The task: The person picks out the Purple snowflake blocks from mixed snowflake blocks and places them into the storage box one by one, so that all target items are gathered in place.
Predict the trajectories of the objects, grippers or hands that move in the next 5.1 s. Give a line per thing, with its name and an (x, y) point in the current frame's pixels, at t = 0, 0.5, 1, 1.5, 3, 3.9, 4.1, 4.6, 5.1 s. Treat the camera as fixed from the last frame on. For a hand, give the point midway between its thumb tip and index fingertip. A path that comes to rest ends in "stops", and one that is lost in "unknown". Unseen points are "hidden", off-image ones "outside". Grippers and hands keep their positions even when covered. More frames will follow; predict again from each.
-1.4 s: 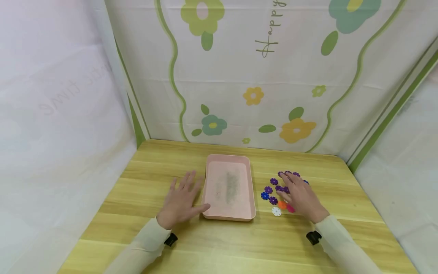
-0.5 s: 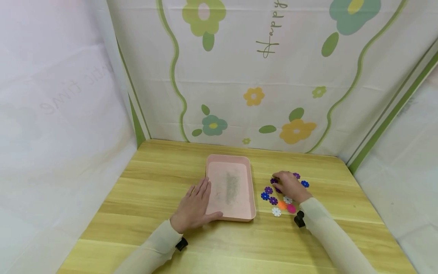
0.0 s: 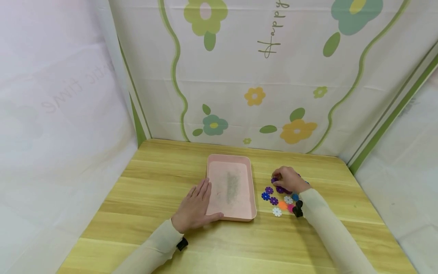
purple snowflake block: (274, 180) (273, 178) (260, 168) (233, 162) (217, 167) stops
right hand: (273, 182) (276, 177) (263, 167) (236, 162) (226, 163) (269, 185) (271, 192) stops

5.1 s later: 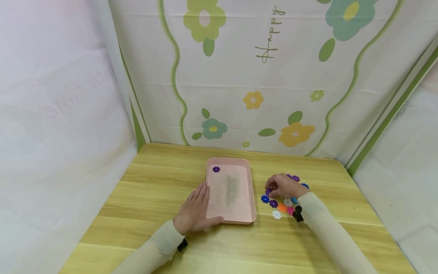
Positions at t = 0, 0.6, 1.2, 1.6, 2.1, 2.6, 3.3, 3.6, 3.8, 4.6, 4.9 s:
purple snowflake block: (268, 191) (262, 182) (230, 175) (217, 174) (216, 177) stops
right hand: (268, 195) (266, 182) (234, 175) (220, 173) (219, 176) (220, 175) (256, 180) (268, 193) (273, 200) (274, 206) (274, 207)

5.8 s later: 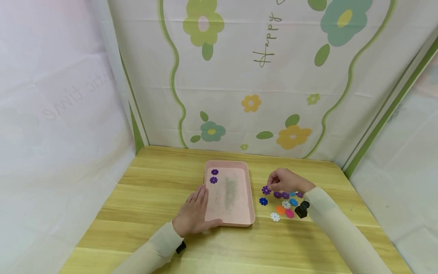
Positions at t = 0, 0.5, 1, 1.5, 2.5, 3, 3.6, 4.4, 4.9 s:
purple snowflake block: (266, 190) (239, 185) (219, 184) (213, 188) stops
right hand: (270, 190) (243, 184) (221, 184) (216, 188) (246, 179) (276, 188) (278, 197) (278, 197) (280, 193)

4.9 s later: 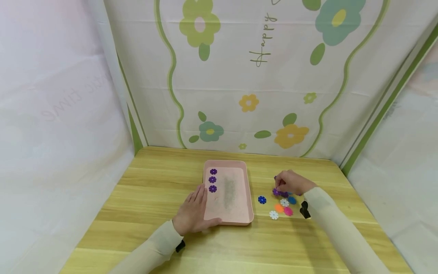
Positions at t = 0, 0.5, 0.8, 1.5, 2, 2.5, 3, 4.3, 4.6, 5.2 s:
purple snowflake block: (276, 191) (268, 186) (255, 186) (220, 195) (213, 198) stops
purple snowflake block: (277, 178) (277, 178) (277, 178) (277, 178) (277, 178) (277, 178) hidden (278, 179) (277, 181) (272, 186)
right hand: (278, 191) (271, 186) (257, 185) (221, 194) (214, 197) (217, 195) (244, 181) (278, 181) (277, 184) (275, 187)

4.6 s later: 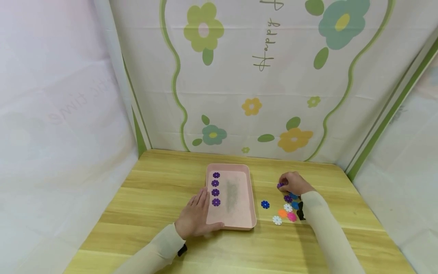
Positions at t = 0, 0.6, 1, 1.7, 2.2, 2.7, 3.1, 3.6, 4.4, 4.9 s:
purple snowflake block: (281, 185) (275, 190) (264, 195) (227, 205) (219, 214) stops
right hand: (280, 188) (278, 191) (267, 196) (229, 206) (220, 214) (219, 214) (234, 202) (269, 189) (304, 199) (301, 197)

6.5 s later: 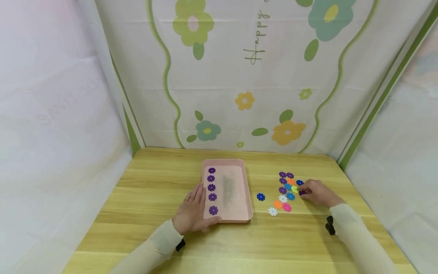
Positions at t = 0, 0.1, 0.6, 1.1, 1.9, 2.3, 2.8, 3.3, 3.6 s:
purple snowflake block: (302, 193) (303, 194) (307, 197) (287, 190) (244, 172) (235, 167) (231, 168) stops
right hand: (301, 196) (303, 197) (308, 200) (292, 191) (247, 172) (238, 168) (232, 168) stops

